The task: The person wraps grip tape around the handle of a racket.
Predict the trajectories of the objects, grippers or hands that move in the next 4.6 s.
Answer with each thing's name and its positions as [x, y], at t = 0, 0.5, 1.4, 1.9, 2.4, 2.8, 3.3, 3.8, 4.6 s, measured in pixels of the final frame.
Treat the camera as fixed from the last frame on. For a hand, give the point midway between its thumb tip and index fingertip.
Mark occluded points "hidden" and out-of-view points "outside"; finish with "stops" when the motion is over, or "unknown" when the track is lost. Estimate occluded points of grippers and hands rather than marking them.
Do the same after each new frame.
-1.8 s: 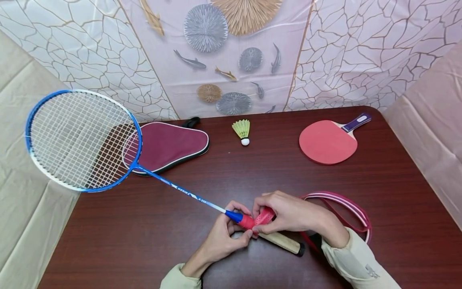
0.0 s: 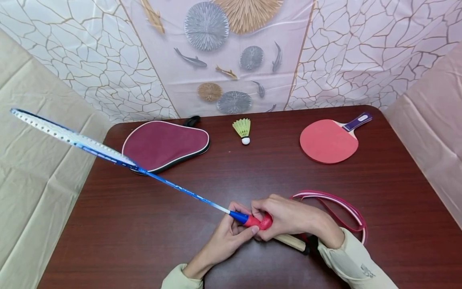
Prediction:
blue and white badminton racket: [144, 171] [143, 168] [135, 148] [140, 144] [138, 146] [137, 148] [139, 142] [139, 144] [141, 138]
red grip tape: [265, 222] [263, 218] [268, 192] [270, 193] [275, 189] [280, 186] [276, 184] [277, 187] [280, 189]
left hand: [258, 219] [256, 214] [262, 191] [262, 191] [262, 191] [263, 190] [262, 190] [264, 192] [265, 194]
right hand: [264, 226] [262, 222] [268, 195] [266, 196] [270, 197] [275, 195] [271, 191] [270, 195] [274, 199]

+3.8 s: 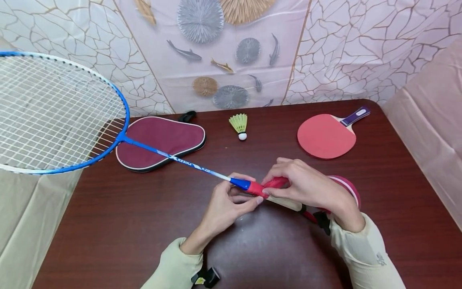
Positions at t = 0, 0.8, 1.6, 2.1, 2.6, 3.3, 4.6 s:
blue and white badminton racket: [131, 141] [133, 136] [142, 134] [144, 127] [150, 127] [152, 126] [143, 127]
right hand: [267, 193] [271, 197] [268, 197] [266, 199] [265, 203] [265, 204] [265, 198]

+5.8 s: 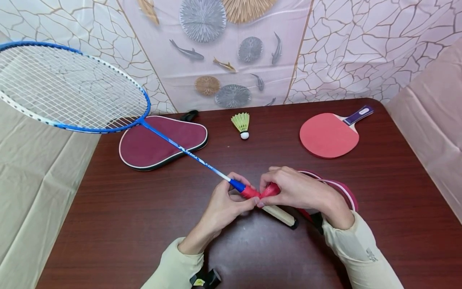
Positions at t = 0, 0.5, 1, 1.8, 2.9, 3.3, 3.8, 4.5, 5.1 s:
blue and white badminton racket: [149, 126] [150, 122] [150, 121] [145, 126] [133, 137] [134, 135] [134, 137] [134, 145] [140, 139]

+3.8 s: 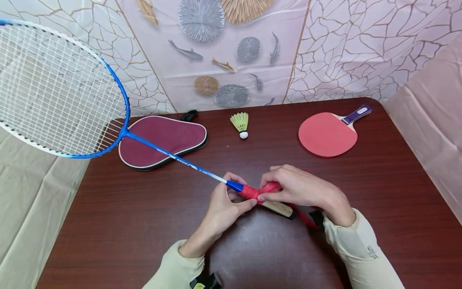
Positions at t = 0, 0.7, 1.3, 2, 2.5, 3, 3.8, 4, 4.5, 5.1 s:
blue and white badminton racket: [133, 136] [134, 144] [139, 138] [137, 134] [138, 134] [144, 130] [122, 140] [118, 141] [115, 142] [119, 139]

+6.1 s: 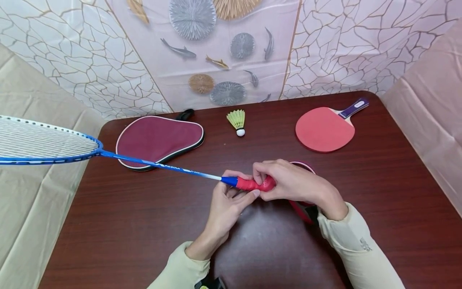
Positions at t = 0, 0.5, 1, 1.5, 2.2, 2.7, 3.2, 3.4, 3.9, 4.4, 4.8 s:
blue and white badminton racket: [110, 154] [108, 150] [106, 151] [111, 145] [112, 141] [109, 149] [112, 150] [111, 155] [122, 149] [122, 138] [129, 123]

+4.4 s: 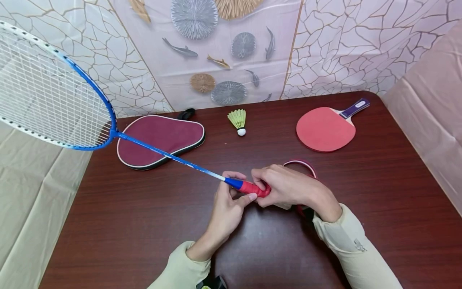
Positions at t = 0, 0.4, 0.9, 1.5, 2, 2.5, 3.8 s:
blue and white badminton racket: [124, 137] [131, 122] [125, 108] [113, 129] [128, 129] [125, 134] [128, 125]
red grip tape: [263, 191] [262, 189] [263, 186] [261, 187] [265, 185] [273, 181] [272, 183]

